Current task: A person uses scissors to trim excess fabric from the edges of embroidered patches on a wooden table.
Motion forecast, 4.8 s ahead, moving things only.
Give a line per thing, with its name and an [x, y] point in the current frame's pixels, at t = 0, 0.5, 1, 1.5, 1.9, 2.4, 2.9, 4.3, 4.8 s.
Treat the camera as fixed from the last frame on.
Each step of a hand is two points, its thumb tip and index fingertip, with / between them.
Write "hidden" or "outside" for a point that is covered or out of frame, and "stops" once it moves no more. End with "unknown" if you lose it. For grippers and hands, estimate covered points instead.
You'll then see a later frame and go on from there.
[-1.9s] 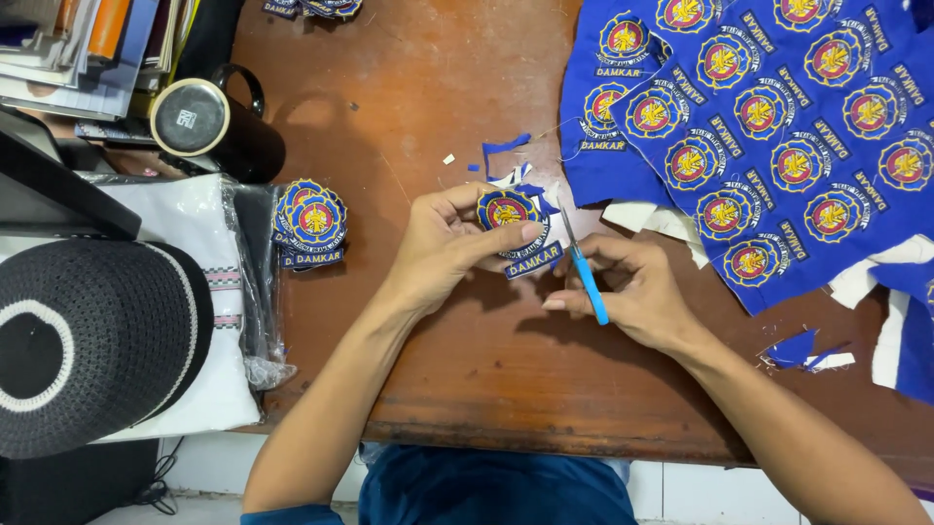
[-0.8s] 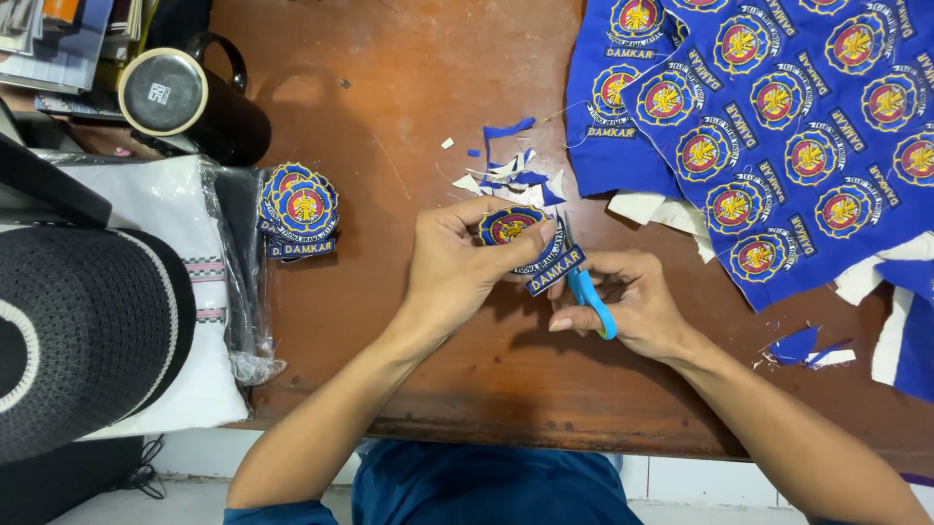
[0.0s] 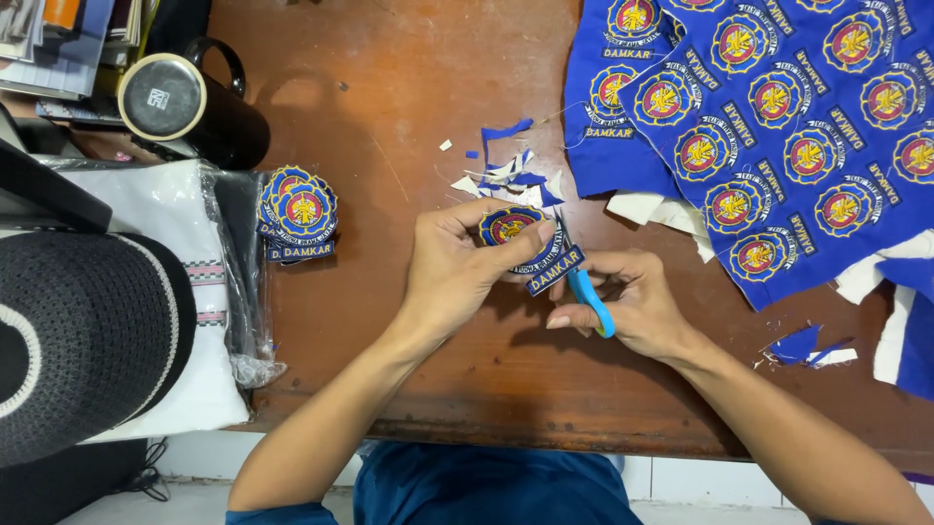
right hand: [550, 322]/[556, 298] [548, 319]/[560, 302] [547, 324]/[558, 298] [549, 317]/[561, 300] [540, 319]/[557, 292] [541, 295]/[563, 277] [536, 291]/[563, 267] [574, 275]/[569, 265] [542, 297]/[563, 279]

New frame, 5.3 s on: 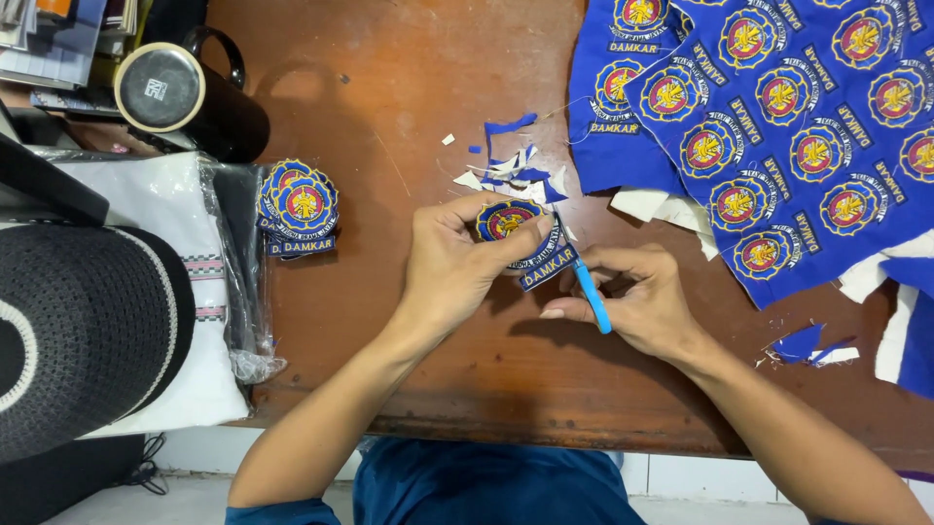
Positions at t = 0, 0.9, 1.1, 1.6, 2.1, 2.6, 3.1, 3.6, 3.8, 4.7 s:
right hand: [549, 308]/[565, 290] [544, 317]/[559, 289] [546, 317]/[560, 289] [547, 315]/[562, 289] [546, 310]/[563, 291] [541, 303]/[565, 277] [543, 282]/[567, 269] [574, 273]/[567, 269] [568, 275]/[570, 269] [546, 284]/[568, 269]

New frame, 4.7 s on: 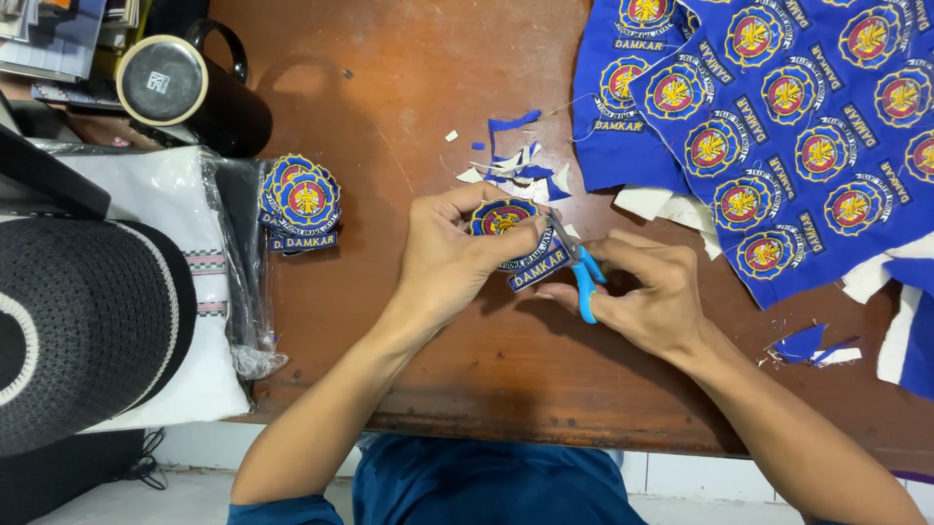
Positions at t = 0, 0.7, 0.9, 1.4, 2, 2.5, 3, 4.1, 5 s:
right hand: [550, 282]/[573, 267] [582, 269]/[574, 264] [590, 274]/[576, 265] [550, 298]/[574, 282] [549, 302]/[573, 281] [553, 286]/[574, 272] [556, 283]/[575, 272] [552, 288]/[571, 269] [564, 284]/[579, 274]

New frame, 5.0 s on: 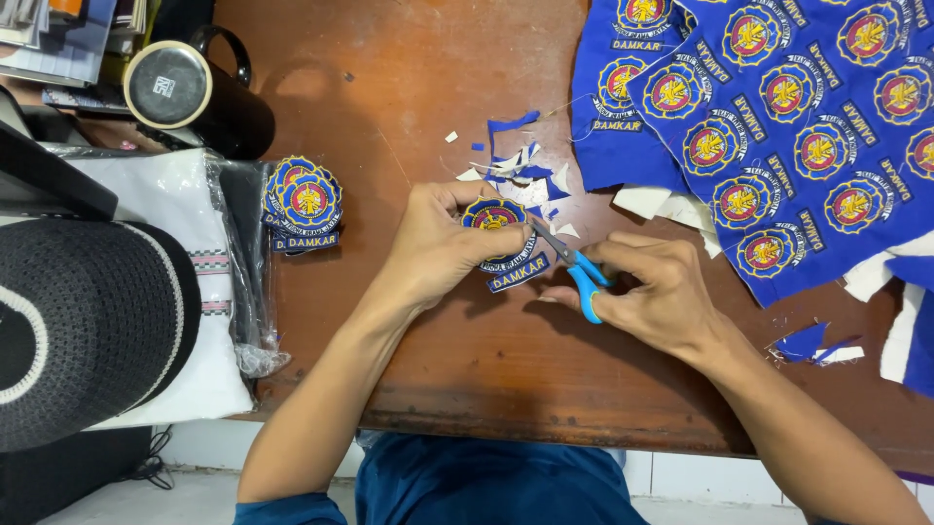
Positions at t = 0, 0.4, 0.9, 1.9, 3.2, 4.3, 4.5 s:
embroidered DAMKAR patch: [504, 239] [503, 238] [502, 231] [534, 187] [535, 209] [531, 201] [529, 197]
left hand: [549, 232]/[529, 216] [547, 233]/[527, 218] [543, 227]/[528, 207] [525, 212]/[518, 188] [517, 232]/[515, 201] stops
right hand: [561, 282]/[576, 272] [587, 281]/[575, 269] [551, 279]/[575, 266] [558, 275]/[582, 260] [601, 278]/[580, 264] [563, 324]/[577, 304] [560, 328]/[574, 309]

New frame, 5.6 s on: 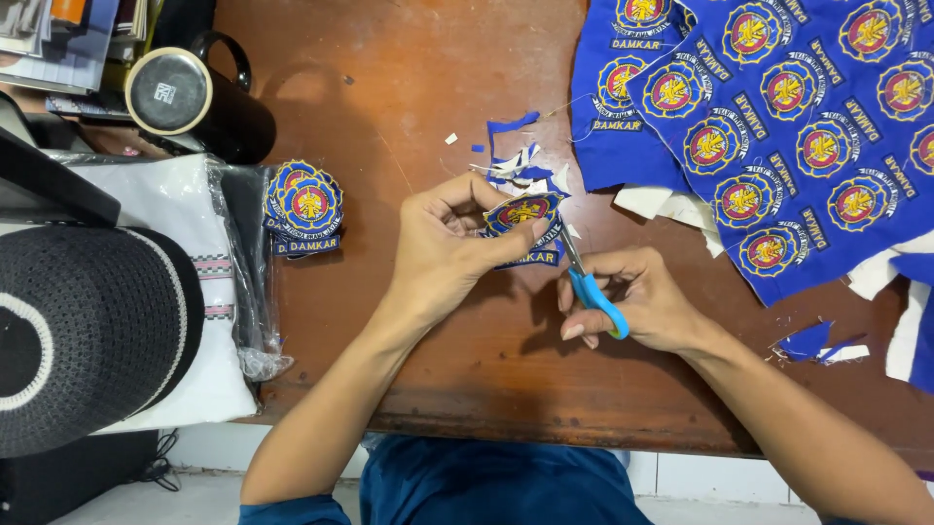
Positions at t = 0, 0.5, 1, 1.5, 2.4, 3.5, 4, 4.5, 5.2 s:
embroidered DAMKAR patch: [525, 227] [530, 232] [532, 233] [527, 235] [524, 201] [534, 217] [508, 216] [516, 250] [524, 261]
left hand: [545, 229]/[525, 212] [546, 231]/[528, 222] [552, 232]/[528, 217] [550, 231]/[526, 216] [524, 228]/[518, 194] [506, 242]/[536, 223] [516, 224]/[521, 218] [525, 235]/[527, 229] [538, 244]/[488, 272]
right hand: [561, 333]/[563, 311] [565, 336]/[565, 312] [565, 337]/[564, 310] [566, 341]/[565, 312] [583, 339]/[587, 313] [578, 352]/[594, 322] [582, 346]/[592, 316] [582, 341]/[583, 301] [584, 358]/[585, 318]

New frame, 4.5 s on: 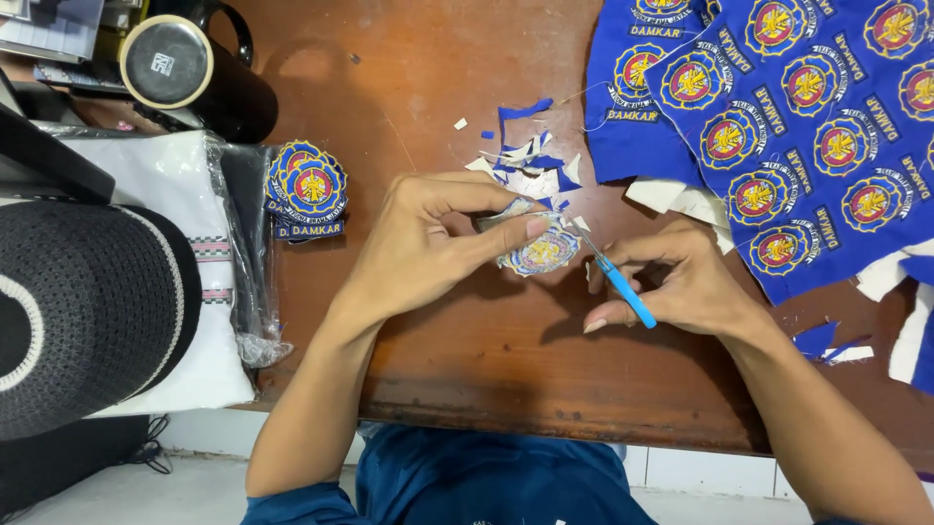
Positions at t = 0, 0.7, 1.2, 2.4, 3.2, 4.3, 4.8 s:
left hand: [544, 224]/[545, 218] [556, 234]/[504, 261] [554, 233]/[537, 246] [551, 233]/[527, 247] [550, 230]/[531, 246] [550, 230]/[531, 246] [550, 230]/[537, 238]
right hand: [593, 334]/[595, 294] [595, 352]/[596, 311] stops

